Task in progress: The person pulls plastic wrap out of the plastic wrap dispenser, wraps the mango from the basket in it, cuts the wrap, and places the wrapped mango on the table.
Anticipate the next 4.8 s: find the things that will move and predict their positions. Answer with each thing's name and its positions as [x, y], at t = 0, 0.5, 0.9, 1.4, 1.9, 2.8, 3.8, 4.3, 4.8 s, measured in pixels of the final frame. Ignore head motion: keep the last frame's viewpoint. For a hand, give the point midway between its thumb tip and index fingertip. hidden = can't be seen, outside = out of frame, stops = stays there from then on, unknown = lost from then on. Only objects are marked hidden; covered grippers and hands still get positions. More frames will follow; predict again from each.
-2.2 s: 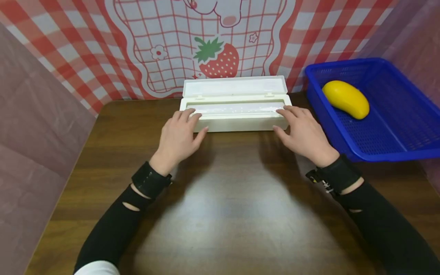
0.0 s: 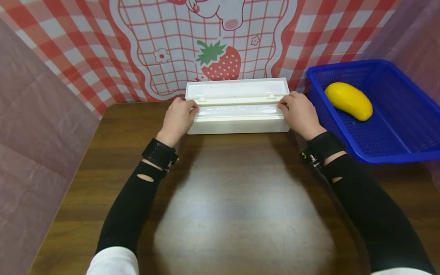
clear plastic wrap sheet: [239, 109] [238, 108] [238, 106] [238, 105] [239, 102] [240, 95] [241, 93] [243, 94] [244, 97]
left hand: [203, 109] [201, 105] [200, 103] [200, 100] [199, 97] [194, 89] [187, 85] [184, 84] [182, 89]
right hand: [282, 106] [284, 102] [285, 100] [283, 96] [286, 94] [296, 84] [310, 79] [319, 78] [327, 85]

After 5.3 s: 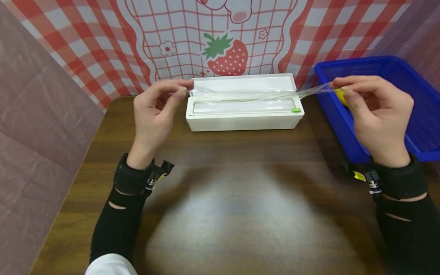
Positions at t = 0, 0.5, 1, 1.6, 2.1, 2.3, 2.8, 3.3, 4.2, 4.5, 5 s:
clear plastic wrap sheet: [253, 99] [256, 131] [251, 149] [247, 149] [244, 149] [242, 151] [244, 150] [245, 146] stops
left hand: [190, 92] [203, 140] [206, 179] [203, 184] [200, 190] [195, 193] [197, 128] [204, 125] [203, 120] [202, 122] [200, 127]
right hand: [346, 89] [331, 139] [315, 175] [309, 169] [308, 145] [305, 140] [295, 124] [294, 120] [295, 117] [295, 117] [298, 122]

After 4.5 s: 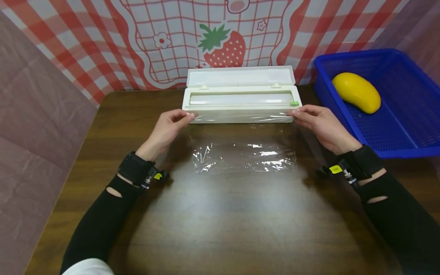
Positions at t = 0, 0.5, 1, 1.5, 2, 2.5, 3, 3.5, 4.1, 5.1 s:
clear plastic wrap sheet: [243, 139] [243, 139] [244, 138] [244, 139] [245, 143] [244, 139] [244, 123] [243, 115] [245, 114] [246, 123]
left hand: [199, 117] [196, 123] [195, 127] [195, 127] [200, 135] [197, 127] [194, 109] [191, 108] [189, 117] [181, 125]
right hand: [294, 113] [297, 117] [301, 122] [305, 119] [294, 126] [301, 123] [307, 104] [309, 100] [314, 107] [325, 112]

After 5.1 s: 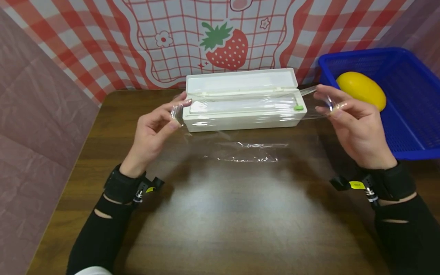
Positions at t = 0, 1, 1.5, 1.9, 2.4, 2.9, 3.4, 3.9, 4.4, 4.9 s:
white plastic wrap dispenser: [244, 105] [244, 105] [244, 105] [244, 105] [244, 105] [245, 106] [245, 100] [245, 95] [240, 97] [241, 96]
clear plastic wrap sheet: [249, 122] [255, 151] [253, 174] [250, 181] [247, 181] [247, 181] [245, 174] [244, 168] [238, 168] [237, 167]
left hand: [183, 124] [186, 158] [199, 173] [198, 174] [193, 140] [201, 129] [203, 121] [205, 117] [203, 118] [205, 152]
right hand: [330, 112] [338, 144] [315, 163] [308, 168] [303, 137] [290, 128] [289, 124] [290, 116] [286, 121] [276, 152]

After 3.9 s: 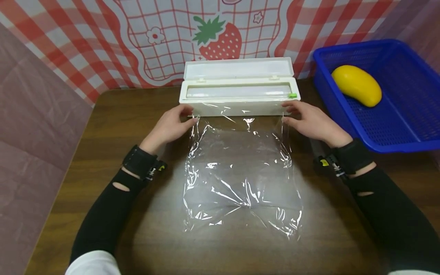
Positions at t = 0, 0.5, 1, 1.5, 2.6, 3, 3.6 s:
clear plastic wrap sheet: [241, 165] [234, 166] [233, 165] [232, 165] [231, 168] [232, 168] [233, 172]
left hand: [200, 115] [197, 116] [200, 150] [196, 159] [194, 203] unknown
right hand: [285, 112] [281, 117] [272, 148] [275, 168] [273, 212] stops

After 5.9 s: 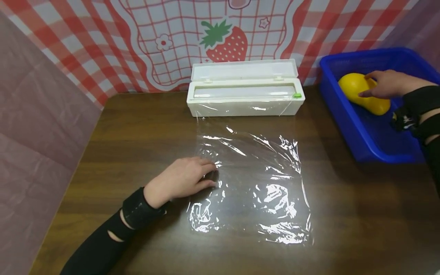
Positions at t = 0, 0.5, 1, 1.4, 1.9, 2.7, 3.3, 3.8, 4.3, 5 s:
yellow mango: hidden hidden hidden [377, 86] [322, 104] [250, 197] [241, 212] stops
left hand: [220, 177] [220, 177] [215, 175] [213, 176] [212, 183] [204, 220] [200, 223] [195, 224] [197, 221] [212, 208]

